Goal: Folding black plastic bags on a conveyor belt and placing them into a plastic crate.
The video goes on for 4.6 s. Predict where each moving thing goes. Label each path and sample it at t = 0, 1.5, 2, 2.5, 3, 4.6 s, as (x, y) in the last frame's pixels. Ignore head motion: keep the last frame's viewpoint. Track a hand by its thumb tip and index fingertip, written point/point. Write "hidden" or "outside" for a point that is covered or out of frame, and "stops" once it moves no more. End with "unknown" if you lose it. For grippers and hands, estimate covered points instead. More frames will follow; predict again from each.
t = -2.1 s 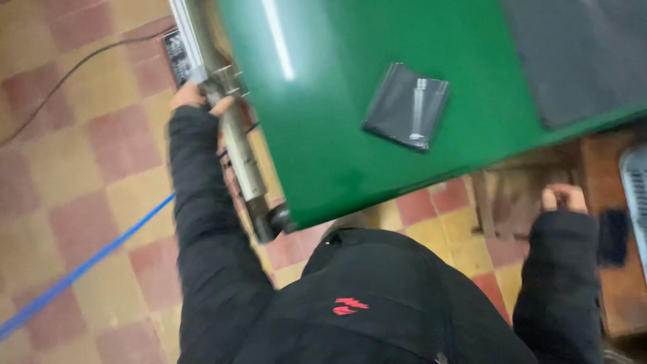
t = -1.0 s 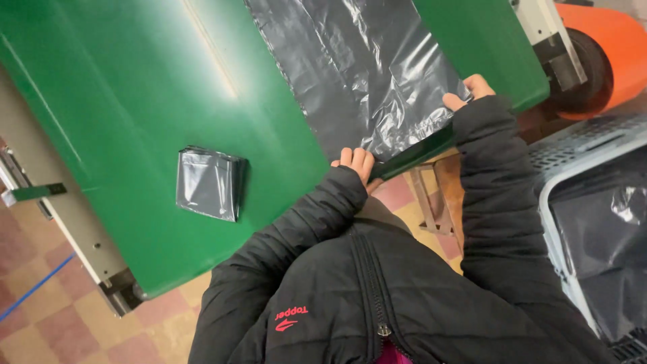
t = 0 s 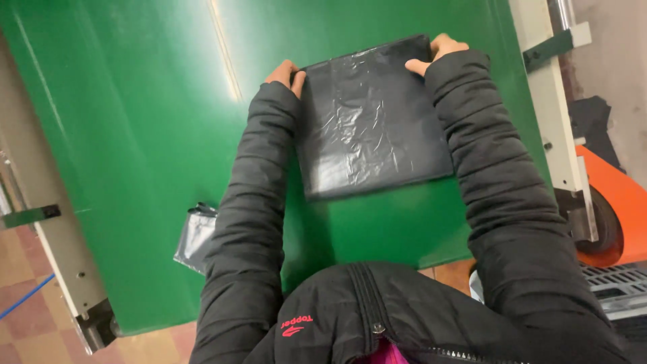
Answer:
black plastic bag: (197, 239) (197, 239) (197, 239) (197, 239) (197, 239) (282, 242)
black plastic bag: (372, 119) (381, 155) (367, 157) (379, 188) (390, 180) (276, 252)
left hand: (302, 73)/(294, 72) (369, 159)/(364, 135) (333, 203)/(332, 193) (354, 196)/(346, 191) (362, 177)/(352, 166) unknown
right hand: (411, 64)/(435, 45) (342, 165)/(351, 131) (350, 219)/(348, 181) (399, 205)/(392, 191) (404, 204)/(404, 205) (295, 260)/(300, 234)

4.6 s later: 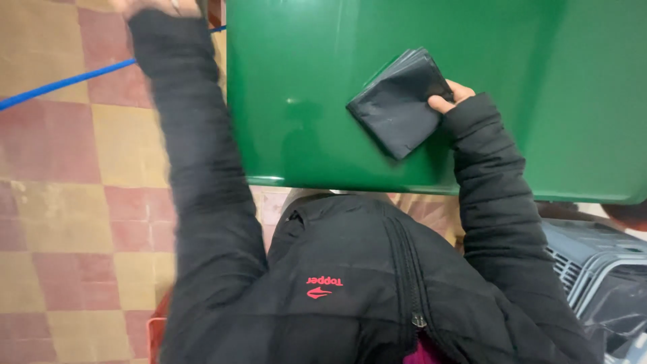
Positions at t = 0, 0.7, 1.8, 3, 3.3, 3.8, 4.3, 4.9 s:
black plastic bag: (394, 103) (326, 100) outside hidden hidden hidden hidden hidden
black plastic bag: (400, 105) (338, 88) outside hidden hidden hidden hidden hidden
right hand: (429, 103)/(425, 81) (342, 101)/(356, 80) outside (569, 215)/(574, 197) (456, 211)/(451, 185) (388, 179)/(346, 205) (416, 122)/(358, 144) (489, 79)/(475, 63)

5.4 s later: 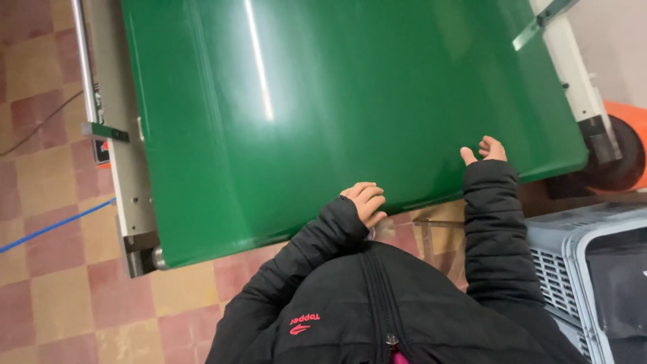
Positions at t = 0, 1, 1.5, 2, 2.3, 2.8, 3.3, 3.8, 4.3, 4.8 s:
black plastic bag: hidden (422, 95) (422, 97) (419, 85) (416, 88) (413, 100) (421, 107) (443, 124) (430, 129) (430, 129)
black plastic bag: hidden (230, 105) (230, 105) (230, 105) (230, 105) (230, 105) (230, 105) (230, 105) (230, 105) (241, 112)
left hand: (383, 214)/(382, 199) (406, 209)/(407, 171) (391, 183)/(391, 176) (358, 51)/(350, 50) (357, 50)/(348, 52) (328, 92)/(370, 88) (380, 150)/(377, 125) (405, 141)/(408, 137) (365, 137)/(349, 122) (291, 204)/(280, 175)
right hand: (464, 150)/(486, 136) (487, 129)/(523, 120) (523, 139)/(522, 133) (458, 31)/(458, 40) (430, 44)/(433, 18) (453, 78)/(450, 70) (455, 133)/(452, 126) (439, 161)/(431, 154) (462, 143)/(468, 136) (291, 192)/(285, 161)

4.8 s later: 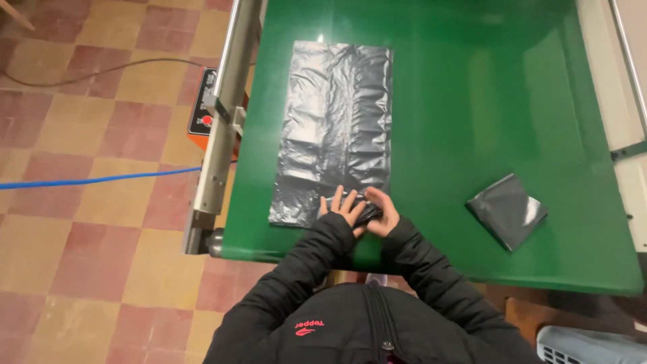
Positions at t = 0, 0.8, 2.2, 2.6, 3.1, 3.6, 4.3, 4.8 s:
black plastic bag: (335, 133) (373, 170) (367, 180) (369, 175) (373, 187) (385, 212) (399, 213) (485, 206)
left hand: (363, 233)/(362, 202) (340, 124)/(336, 119) (337, 206)/(341, 185) (336, 200)/(341, 192) (351, 226)/(353, 220) (363, 196)/(367, 205) (396, 194)/(394, 188) (491, 193)/(480, 187)
right hand: (372, 222)/(374, 191) (430, 148)/(434, 144) (410, 194)/(408, 186) (399, 199)/(397, 188) (365, 227)/(362, 202) (398, 234)/(397, 222) (418, 227)/(423, 221) (535, 215)/(561, 213)

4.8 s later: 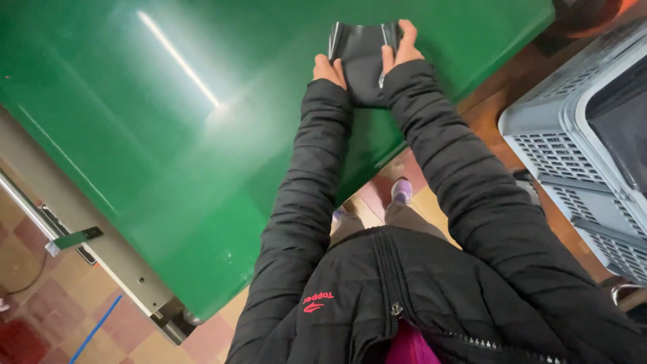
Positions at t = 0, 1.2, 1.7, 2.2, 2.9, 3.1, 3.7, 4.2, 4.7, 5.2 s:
black plastic bag: (362, 67) outside outside hidden hidden hidden hidden hidden hidden hidden
black plastic bag: (362, 59) outside outside hidden hidden hidden hidden hidden hidden hidden
black plastic bag: hidden hidden hidden outside (307, 32) (317, 30) (323, 12) (327, 31) (317, 22) (321, 49)
left hand: (340, 58)/(328, 61) (563, 146)/(590, 124) (442, 166)/(442, 147) (407, 167)/(402, 152) (357, 180)/(342, 145) (368, 170)/(350, 139) (368, 137)/(363, 129) (243, 37)/(238, 37) (251, 14)/(233, 16) (245, 82)/(280, 57)
right hand: (387, 43)/(407, 16) outside outside unknown

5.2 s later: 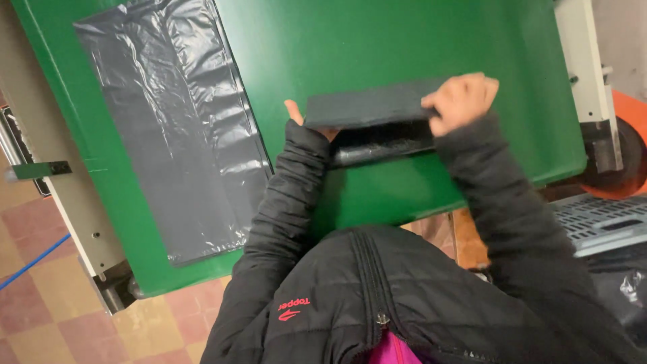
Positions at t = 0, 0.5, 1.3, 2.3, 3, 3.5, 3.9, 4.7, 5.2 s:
black plastic bag: (379, 119) (398, 135) (411, 137) (421, 128) stops
black plastic bag: (174, 126) (174, 126) (174, 126) (196, 143) (251, 120) (242, 119) (245, 162) (282, 164) (284, 163)
left hand: (287, 100)/(331, 91) (347, 180)/(344, 163) (382, 137)/(365, 130) (237, 251)/(230, 236) (144, 91)/(133, 87) (178, 124)/(198, 113) (146, 173)/(170, 152) (244, 177)/(247, 175) (246, 171)/(231, 167)
right hand: (432, 108)/(428, 101) (420, 156)/(420, 147) (428, 148)/(424, 143) (275, 233)/(263, 228) (247, 59)/(249, 44) (234, 72)/(230, 57) (260, 186)/(249, 184) (285, 205)/(282, 193) (293, 189)/(300, 181)

